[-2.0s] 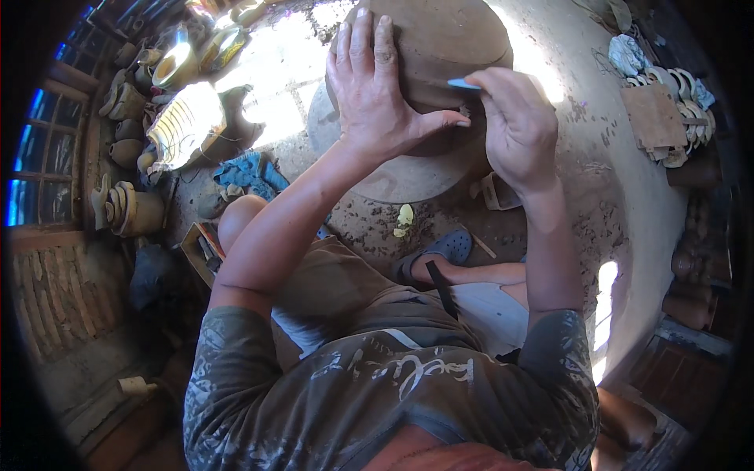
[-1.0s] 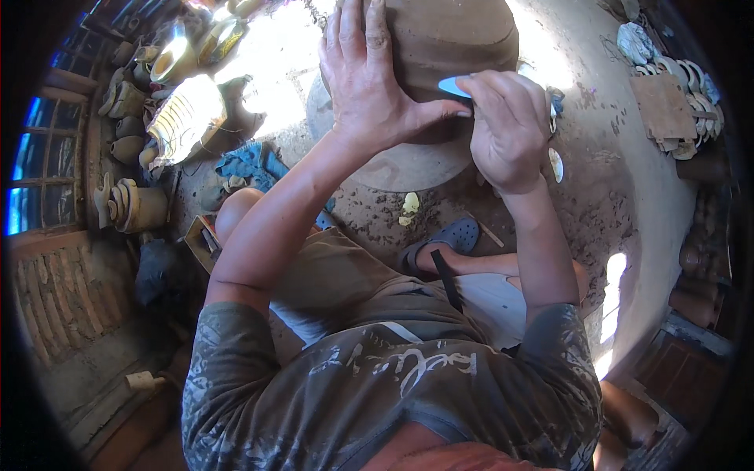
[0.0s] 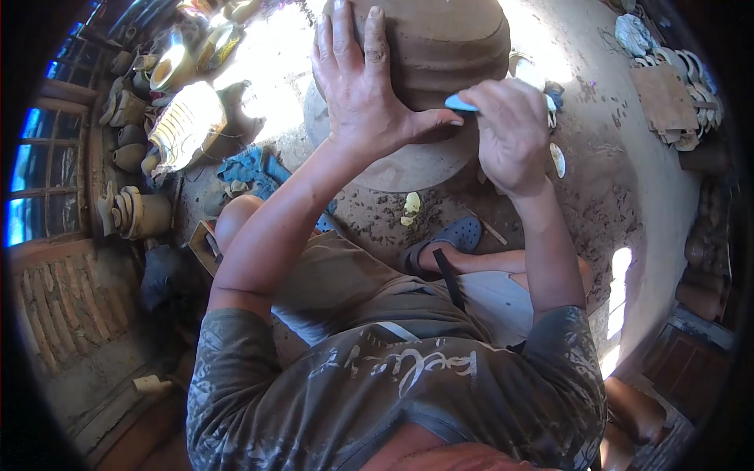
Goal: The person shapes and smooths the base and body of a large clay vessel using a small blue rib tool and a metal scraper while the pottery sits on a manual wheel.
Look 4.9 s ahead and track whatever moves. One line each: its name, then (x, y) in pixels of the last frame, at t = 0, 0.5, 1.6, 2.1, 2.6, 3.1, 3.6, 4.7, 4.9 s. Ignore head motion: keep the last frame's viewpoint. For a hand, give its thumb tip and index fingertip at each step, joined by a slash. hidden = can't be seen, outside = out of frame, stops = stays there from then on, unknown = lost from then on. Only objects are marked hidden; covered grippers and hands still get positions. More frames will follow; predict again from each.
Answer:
blue rib tool: (462, 104) (451, 118) (445, 139) (465, 114) (467, 111) (454, 141) (459, 127) (458, 137) (489, 147)
left hand: (454, 124)/outside (448, 115)/(381, 2) (436, 133)/(379, 23) (424, 135)/(354, 17) (424, 139)/(354, 19) (426, 135)/(357, 25) (430, 134)/(361, 25) (427, 138)/(358, 25) (411, 128)/(337, 12)
right hand: (481, 107)/(466, 92) (466, 123)/(453, 109) (466, 148)/(452, 135) (458, 137)/(447, 120) (463, 130)/(455, 113) (478, 146)/(462, 131) (483, 133)/(467, 118) (471, 151)/(457, 135) (494, 134)/(497, 102)

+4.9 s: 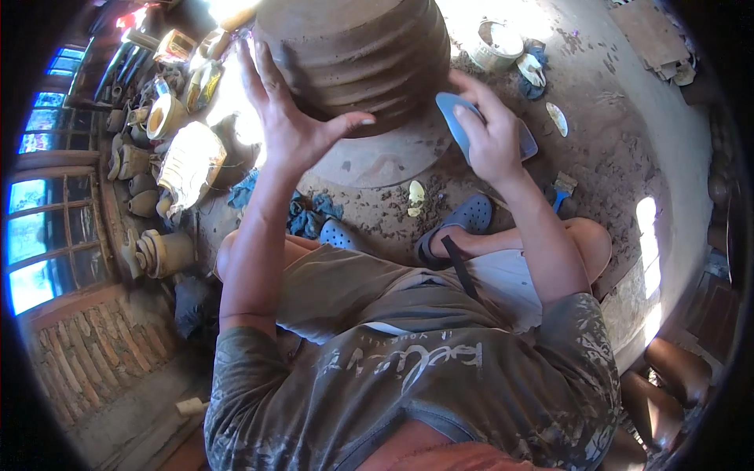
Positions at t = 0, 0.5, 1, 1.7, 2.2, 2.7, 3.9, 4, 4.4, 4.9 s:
blue rib tool: (458, 121) (399, 171) (442, 165) (509, 128) (543, 110) (416, 98) (395, 129) (401, 140) (403, 138) (423, 112)
large ridged clay vessel: (356, 57) (359, 57) (358, 62) (361, 60) (364, 54) (359, 62) (359, 69) stops
round grey pottery wheel: (382, 157) (365, 163) (371, 160) (363, 163) (374, 161) (387, 166) stops
left hand: (372, 124)/(261, 42) (384, 126)/(267, 48) (359, 105)/(265, 52) (296, 36)/(258, 19) (307, 40)/(268, 25) (388, 121)/(277, 62) (403, 124)/(304, 71) (404, 130)/(317, 75) (397, 124)/(326, 76) (385, 142)/(288, 76)
right hand: (460, 106)/(454, 74) (398, 147)/(415, 88) (432, 145)/(425, 120) (461, 106)/(380, 108) (534, 89)/(524, 78) (441, 109)/(418, 98) (418, 132)/(401, 122) (423, 145)/(407, 134) (426, 146)/(410, 131) (423, 134)/(412, 122)

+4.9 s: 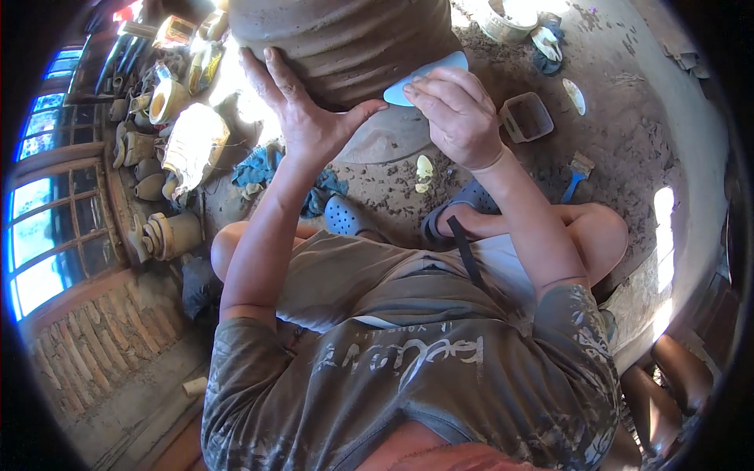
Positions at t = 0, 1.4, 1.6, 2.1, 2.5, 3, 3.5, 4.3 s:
blue rib tool: (422, 79) (427, 90) (427, 80) (421, 79) (417, 82) (430, 104) (395, 100) (412, 99)
left hand: (382, 112)/(265, 48) (346, 98)/(225, 42) (347, 98)/(226, 42) (342, 101)/(224, 45) (342, 100)/(225, 44) (335, 94)/(218, 38) (338, 97)/(222, 37) (344, 96)/(227, 38)
right hand: (423, 103)/(409, 89) (437, 112)/(427, 109) (427, 103)/(416, 95) (415, 100)/(411, 95) (418, 105)/(409, 99) (433, 89)/(432, 85) (408, 88)/(405, 82) (426, 84)/(420, 74)

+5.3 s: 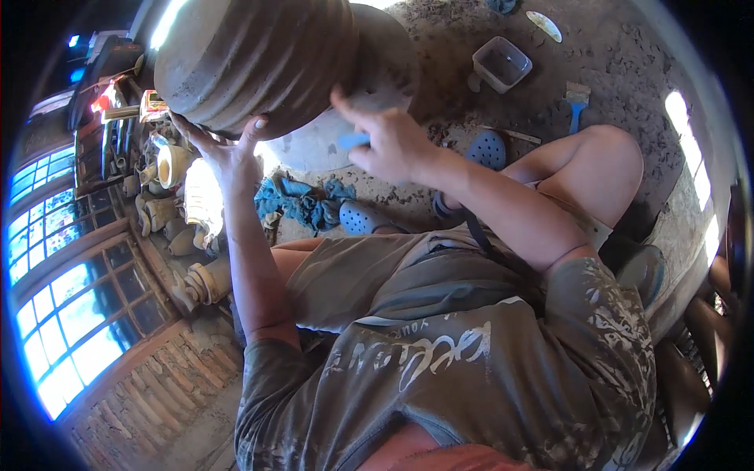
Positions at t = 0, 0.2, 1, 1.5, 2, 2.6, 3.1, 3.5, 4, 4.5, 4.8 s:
blue rib tool: (355, 141) (378, 126) (413, 81) (355, 231) (388, 177) (385, 100) (375, 92) (226, 51) (252, 73) (232, 26) (215, 23)
large ridged clay vessel: (262, 61) (259, 64) (259, 65) (257, 60) (245, 59) (217, 83) (217, 83) (224, 74) (216, 77) (213, 75) (202, 82)
round grey pottery wheel: (324, 137) (324, 137) (324, 137) (324, 137) (320, 141) (312, 151) stops
left hand: (272, 118)/(174, 112) (266, 117)/(172, 109) (260, 117)/(162, 109) (274, 107)/(171, 106) (285, 103)/(193, 107) (357, 145)/(258, 107) (285, 111)/(247, 99) (272, 60)/(169, 87) (279, 58)/(169, 91) (279, 53)/(176, 90) (268, 85)/(163, 103)
right hand: (361, 146)/(334, 95) (375, 107)/(362, 75) (401, 58)/(373, 42) (335, 210)/(300, 180) (372, 125)/(329, 78) (369, 103)/(350, 58) (359, 80)/(344, 60) (246, 36)/(225, 44) (270, 58)/(245, 62) (235, 29)/(225, 19) (229, 17)/(214, 17)

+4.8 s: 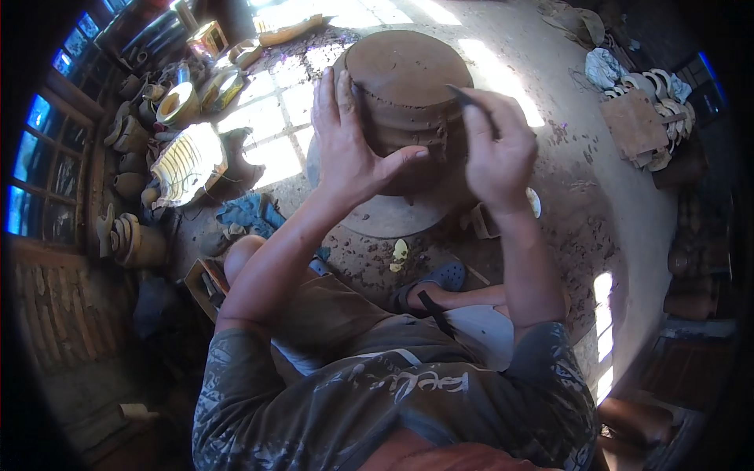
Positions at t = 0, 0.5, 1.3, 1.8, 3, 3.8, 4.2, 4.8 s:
blue rib tool: (463, 97) (442, 138) (443, 128) (434, 126) (428, 175) (472, 176) (445, 145) (422, 168)
left hand: (426, 153)/(341, 72) (443, 148)/(370, 69) (432, 144)/(368, 59) (433, 141)/(369, 62) (438, 170)/(395, 85) (437, 192)/(419, 159) (424, 154)/(361, 77) (412, 162)/(353, 74)
right hand: (474, 107)/(467, 94) (463, 140)/(448, 131) (463, 132)/(450, 122) (459, 134)/(442, 120) (450, 178)/(438, 168) (479, 172)/(473, 152) (455, 162)/(439, 144) (444, 173)/(427, 159)

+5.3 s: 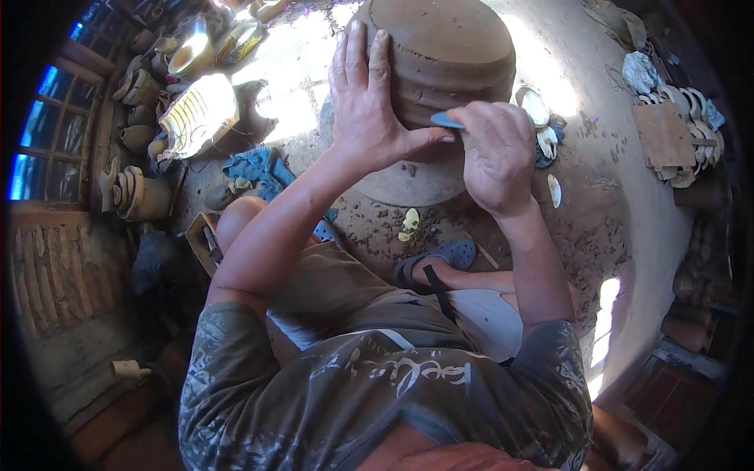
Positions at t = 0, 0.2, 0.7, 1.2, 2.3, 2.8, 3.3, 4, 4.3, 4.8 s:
blue rib tool: (448, 120) (456, 105) (459, 100) (457, 126) (453, 131) (463, 138) (439, 160) (467, 140) (469, 129) (471, 139)
large ridged clay vessel: (431, 68) (432, 66) (432, 68) (432, 71) (437, 78) (441, 80) (441, 81) (441, 82) (438, 83) (439, 88)
left hand: (444, 137)/(379, 31) (450, 136)/(386, 28) (452, 136)/(387, 29) (446, 130)/(381, 31) (451, 148)/(400, 48) (446, 144)/(399, 45) (444, 159)/(417, 63) (444, 149)/(395, 59) stops
right hand: (467, 132)/(454, 114) (476, 122)/(463, 103) (475, 113)/(459, 95) (467, 140)/(453, 121) (462, 150)/(452, 129) (459, 156)/(450, 137) (458, 173)/(445, 154) (455, 168)/(447, 146) (457, 154)/(448, 133) (461, 165)/(452, 145)

